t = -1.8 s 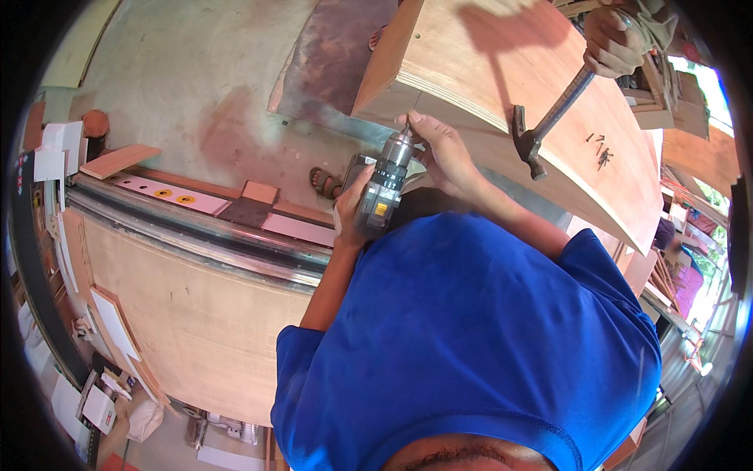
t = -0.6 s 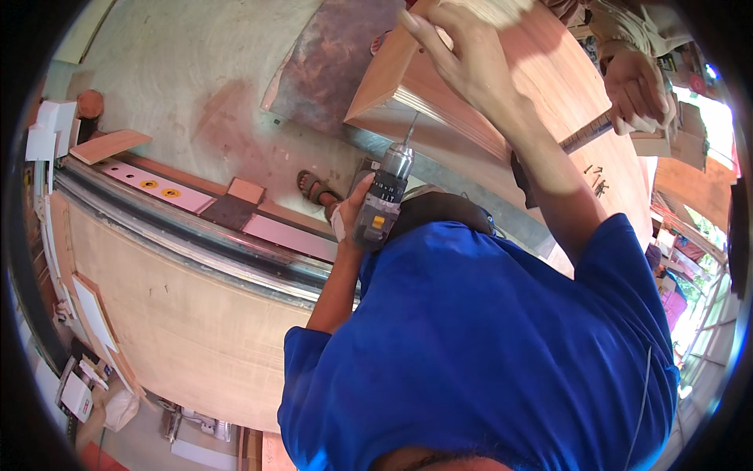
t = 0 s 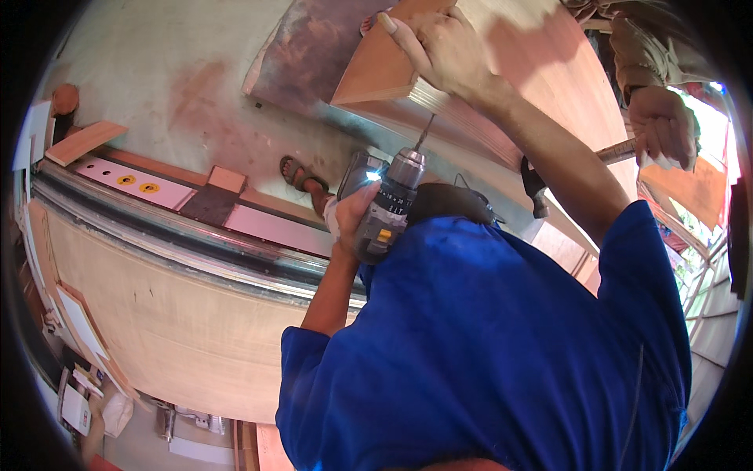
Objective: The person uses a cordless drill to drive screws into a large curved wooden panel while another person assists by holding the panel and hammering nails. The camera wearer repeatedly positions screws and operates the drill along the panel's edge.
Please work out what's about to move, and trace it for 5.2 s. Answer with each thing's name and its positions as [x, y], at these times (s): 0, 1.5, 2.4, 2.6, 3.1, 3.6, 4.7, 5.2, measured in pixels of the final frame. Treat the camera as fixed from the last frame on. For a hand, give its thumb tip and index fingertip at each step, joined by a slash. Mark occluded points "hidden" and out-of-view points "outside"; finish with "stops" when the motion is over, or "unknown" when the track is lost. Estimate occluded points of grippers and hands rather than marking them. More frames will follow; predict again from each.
grey and yellow cordless drill: [387, 207] [281, 198] hidden hidden hidden [183, 156] outside outside
small bunch of dark screws: [594, 176] [594, 176] [594, 176] [596, 183] [591, 186] [599, 217] hidden [518, 119]
left hand: [383, 199]/[385, 180] [293, 213]/[267, 194] [272, 214]/[256, 202] [270, 216]/[254, 206] [241, 223]/[229, 219] [185, 171]/[178, 165] [209, 4]/outside outside
right hand: [402, 37]/[389, 23] [416, 133]/[439, 86] [573, 159]/[571, 162] [584, 174]/[584, 177] [584, 180]/[585, 183] [598, 215]/[601, 201] [526, 34]/[522, 42] [485, 116]/[473, 123]

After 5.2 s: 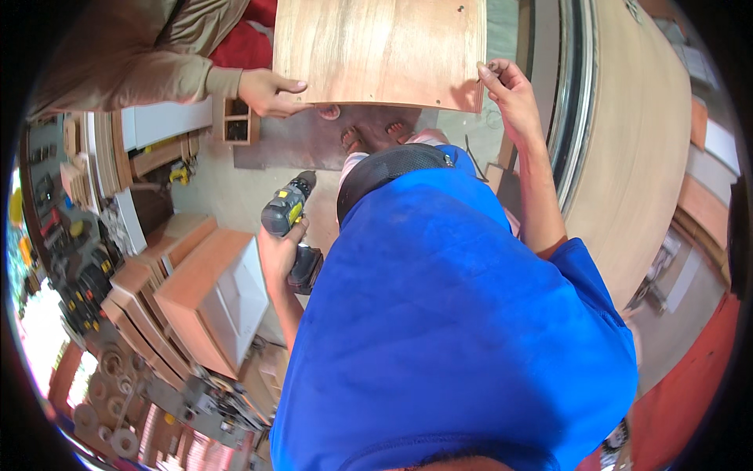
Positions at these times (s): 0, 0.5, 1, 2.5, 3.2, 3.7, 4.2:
grey and yellow cordless drill: [288, 210] [269, 148] [335, 114] outside outside [349, 2] [436, 263]
small bunch of dark screws: [494, 69] [440, 136] hidden hidden hidden [436, 28] [437, 53]
left hand: [304, 223]/[296, 214] [282, 177]/[268, 149] [335, 151]/[331, 113] [372, 11]/outside [402, 35]/[389, 3] [386, 12]/[371, 0] [455, 233]/[426, 233]
right hand: [481, 69]/[482, 70] [424, 124]/[422, 124] [415, 132]/[418, 122] [508, 131]/[495, 121] [538, 137]/[522, 140] [431, 34]/[446, 30] [415, 47]/[419, 40]

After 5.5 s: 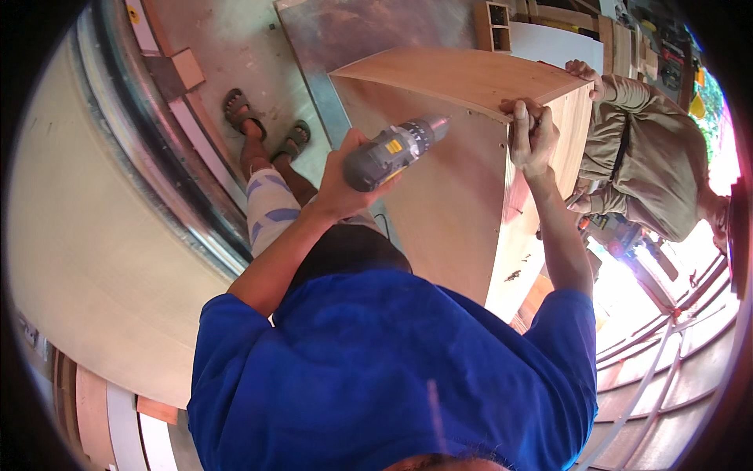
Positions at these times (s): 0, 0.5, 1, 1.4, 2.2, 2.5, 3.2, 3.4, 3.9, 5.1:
grey and yellow cordless drill: [388, 153] [404, 155] [405, 168] [401, 171] [396, 180] [369, 176] [228, 140] [77, 245] [67, 261] hidden
left hand: [399, 176]/[371, 154] [412, 177]/[392, 155] [399, 171]/[395, 152] [392, 168]/[390, 151] [393, 194]/[383, 161] [374, 193]/[355, 170] [253, 142]/[235, 129] [89, 169]/[81, 164] [63, 233]/[58, 249] [566, 175]/[609, 179]
right hand: [517, 105]/[519, 109] [526, 101]/[531, 118] [524, 106]/[531, 119] [523, 107]/[529, 115] [526, 103]/[530, 113] [528, 107]/[533, 116] [520, 107]/[524, 118] [514, 117]/[518, 127] [506, 111]/[510, 117] [570, 247]/[570, 256]

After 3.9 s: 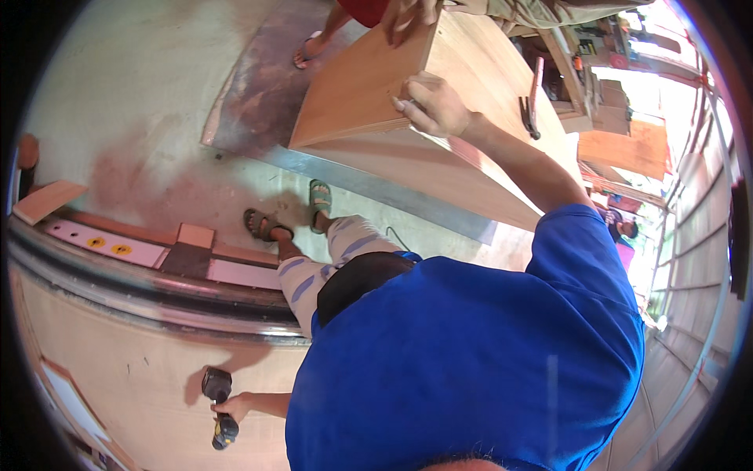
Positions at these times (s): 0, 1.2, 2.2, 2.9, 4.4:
metal claw hammer: [534, 97] [534, 97] [288, 170] [330, 164] [218, 211]
left hand: [209, 405]/[213, 417] [464, 143]/[505, 107] [274, 175]/[297, 187] [323, 171]/[333, 194] [203, 179]/[218, 182]
right hand: [399, 103]/[407, 101] [543, 157]/[553, 159] [409, 54]/[416, 60] [402, 47]/[411, 51] [402, 48]/[414, 55]

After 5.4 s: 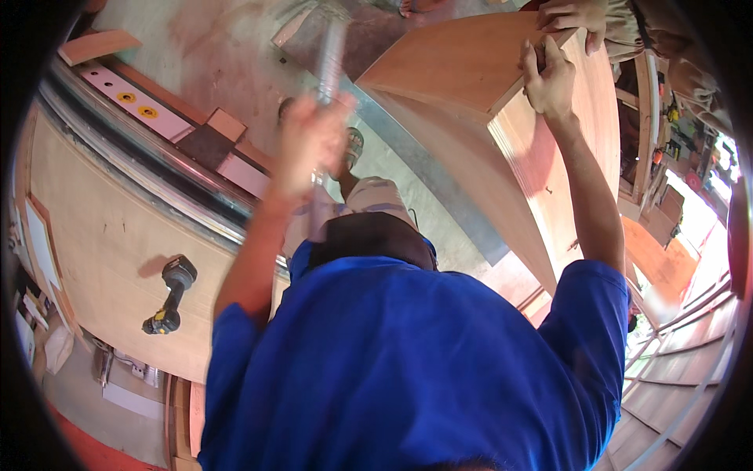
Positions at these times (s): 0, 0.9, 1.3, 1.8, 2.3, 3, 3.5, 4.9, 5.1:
grey and yellow cordless drill: [168, 301] [168, 301] [168, 301] [168, 301] [145, 286] [439, 109] [658, 235] [673, 163] [675, 164]
metal claw hammer: [325, 106] [212, 218] [230, 281] [238, 280] hidden hidden hidden hidden hidden
small bunch of dark screws: hidden hidden hidden hidden hidden [508, 161] [555, 132] hidden hidden
left hand: [348, 95]/[337, 111] [219, 215]/[218, 222] [247, 289]/[242, 295] [195, 276]/[188, 283] [136, 269]/[138, 272] [341, 98]/[343, 44] [508, 154]/[567, 87] [613, 99]/[606, 79] [619, 97]/[615, 83]
right hand: [525, 38]/[534, 54] [521, 43]/[528, 56] [493, 54]/[492, 52] [503, 62]/[495, 41] [405, 144]/[385, 149] [533, 146]/[517, 144] [573, 140]/[559, 135] [505, 106]/[524, 81] [506, 105]/[525, 82]

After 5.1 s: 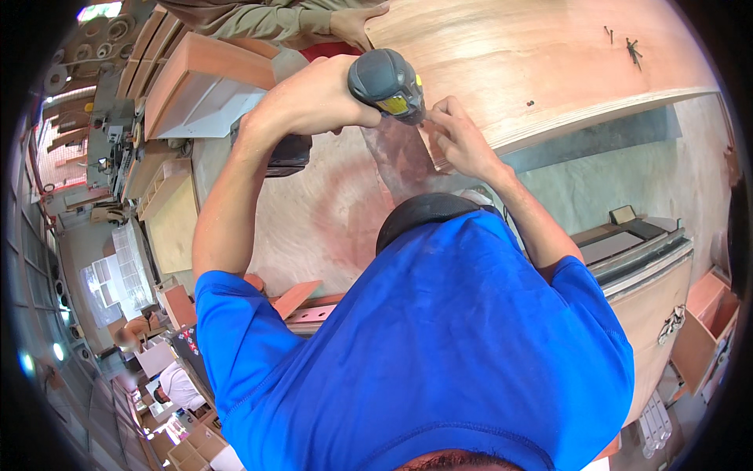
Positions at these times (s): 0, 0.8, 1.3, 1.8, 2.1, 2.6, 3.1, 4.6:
grey and yellow cordless drill: [385, 86] [388, 71] [370, 98] [386, 78] [291, 144] [241, 231] [231, 164] [341, 27]
left hand: [374, 119]/[378, 93] [377, 127]/[379, 103] [350, 142]/[354, 110] [374, 132]/[375, 117] [341, 173]/[341, 121] [318, 230]/[309, 186] [311, 203]/[306, 159] [315, 58]/[347, 33]
right hand: [442, 135]/[422, 117] [369, 101]/[372, 61] [341, 113]/[360, 83] [377, 104]/[386, 68] [476, 118]/[471, 109] [397, 136]/[388, 132] [391, 125]/[384, 123] [392, 67]/[370, 53]

